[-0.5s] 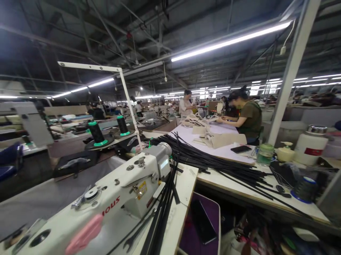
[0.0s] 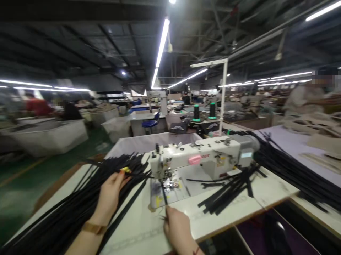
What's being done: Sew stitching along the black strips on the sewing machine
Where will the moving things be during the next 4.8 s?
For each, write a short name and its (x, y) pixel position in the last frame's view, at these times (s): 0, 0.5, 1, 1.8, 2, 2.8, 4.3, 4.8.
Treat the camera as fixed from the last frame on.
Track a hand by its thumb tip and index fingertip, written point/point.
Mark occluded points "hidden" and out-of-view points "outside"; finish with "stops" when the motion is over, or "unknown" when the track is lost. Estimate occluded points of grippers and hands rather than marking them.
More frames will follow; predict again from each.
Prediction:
black fabric strip: (164, 193) (136, 209) (150, 217) (150, 233) stops
metal thread snips: (164, 218) (165, 216) (166, 213) (168, 242) outside outside outside outside
left hand: (128, 170)/(130, 172) outside/(131, 244) outside outside outside outside outside outside

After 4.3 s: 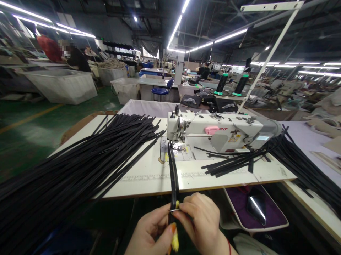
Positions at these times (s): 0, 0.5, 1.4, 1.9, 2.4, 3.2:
black fabric strip: (172, 174) (171, 173) (171, 174) (171, 174) (172, 165) (167, 162)
metal thread snips: (177, 210) (180, 202) (182, 210) (197, 199) (184, 187) hidden
left hand: (175, 223)/(179, 204) (175, 220)/(179, 201) (177, 218)/(179, 215) (178, 220)/(179, 214) (153, 196)/(151, 183) (147, 180)/(149, 199)
right hand: (178, 210)/(179, 211) (180, 209)/(177, 201) (181, 218)/(178, 208) (185, 200)/(181, 185) (171, 185)/(167, 184) (165, 186)/(160, 181)

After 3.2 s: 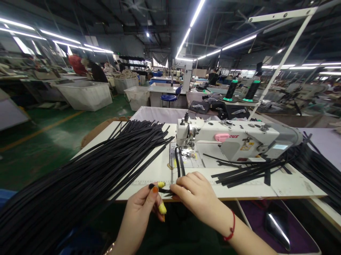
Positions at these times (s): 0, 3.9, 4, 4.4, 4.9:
black fabric strip: (178, 169) (185, 185) (185, 182) (183, 172) (183, 173)
metal thread snips: hidden hidden (199, 219) (195, 199) (190, 181)
left hand: (160, 186)/(161, 204) (180, 165)/(182, 159) stops

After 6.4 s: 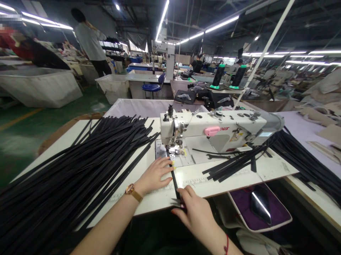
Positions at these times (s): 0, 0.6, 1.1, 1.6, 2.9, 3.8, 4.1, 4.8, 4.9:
black fabric strip: (174, 177) (170, 166) (171, 167) (170, 167) (170, 168) (170, 173) (171, 176) (171, 173) (171, 171)
metal thread snips: (178, 203) (194, 190) (191, 163) (190, 161) (193, 177) (185, 213) (181, 186) (185, 183) (184, 183)
left hand: (170, 178)/(176, 169) (176, 181)/(178, 180) (172, 166)/(169, 176) (170, 162)/(169, 171) (166, 167)/(172, 164) (161, 159)/(164, 153) (166, 164)/(169, 157) stops
right hand: (179, 207)/(177, 192) (193, 189)/(188, 190) (181, 162)/(181, 167) (181, 160)/(180, 168) (179, 175)/(179, 170) (180, 206)/(177, 203) (188, 187)/(177, 180) (189, 185)/(180, 179) (189, 185)/(181, 179)

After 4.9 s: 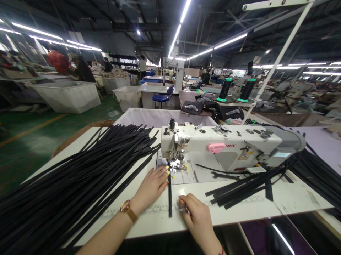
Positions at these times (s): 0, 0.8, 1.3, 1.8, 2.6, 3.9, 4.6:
black fabric strip: (170, 188) (170, 175) hidden hidden hidden hidden hidden
black fabric strip: (220, 171) (220, 171) (220, 171) (220, 171) (220, 171) (150, 222) (172, 211)
metal thread snips: (183, 206) (183, 207) (183, 206) (182, 206) (241, 196) (164, 230) (175, 186)
left hand: (166, 181)/(171, 173) (166, 181)/(171, 173) (166, 181)/(170, 172) (166, 181)/(170, 172) (165, 185)/(167, 174) (160, 176)/(165, 169) (164, 179)/(169, 173)
right hand: (188, 209)/(179, 201) (187, 208)/(179, 201) (187, 209)/(178, 201) (185, 208)/(178, 200) (239, 196)/(232, 188) (156, 228)/(153, 204) (169, 187)/(165, 186)

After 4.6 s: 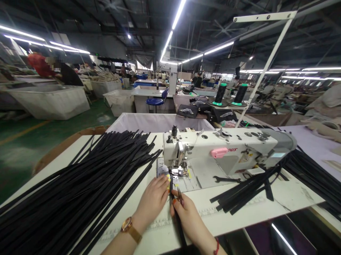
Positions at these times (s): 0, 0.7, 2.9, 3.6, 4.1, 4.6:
black fabric strip: (178, 223) (179, 219) (174, 188) (173, 184) (173, 181) (170, 173)
metal thread snips: (180, 196) (180, 192) hidden hidden (175, 199) (160, 184)
left hand: (167, 189)/(172, 181) (168, 189)/(172, 180) (161, 161)/(166, 159) unknown

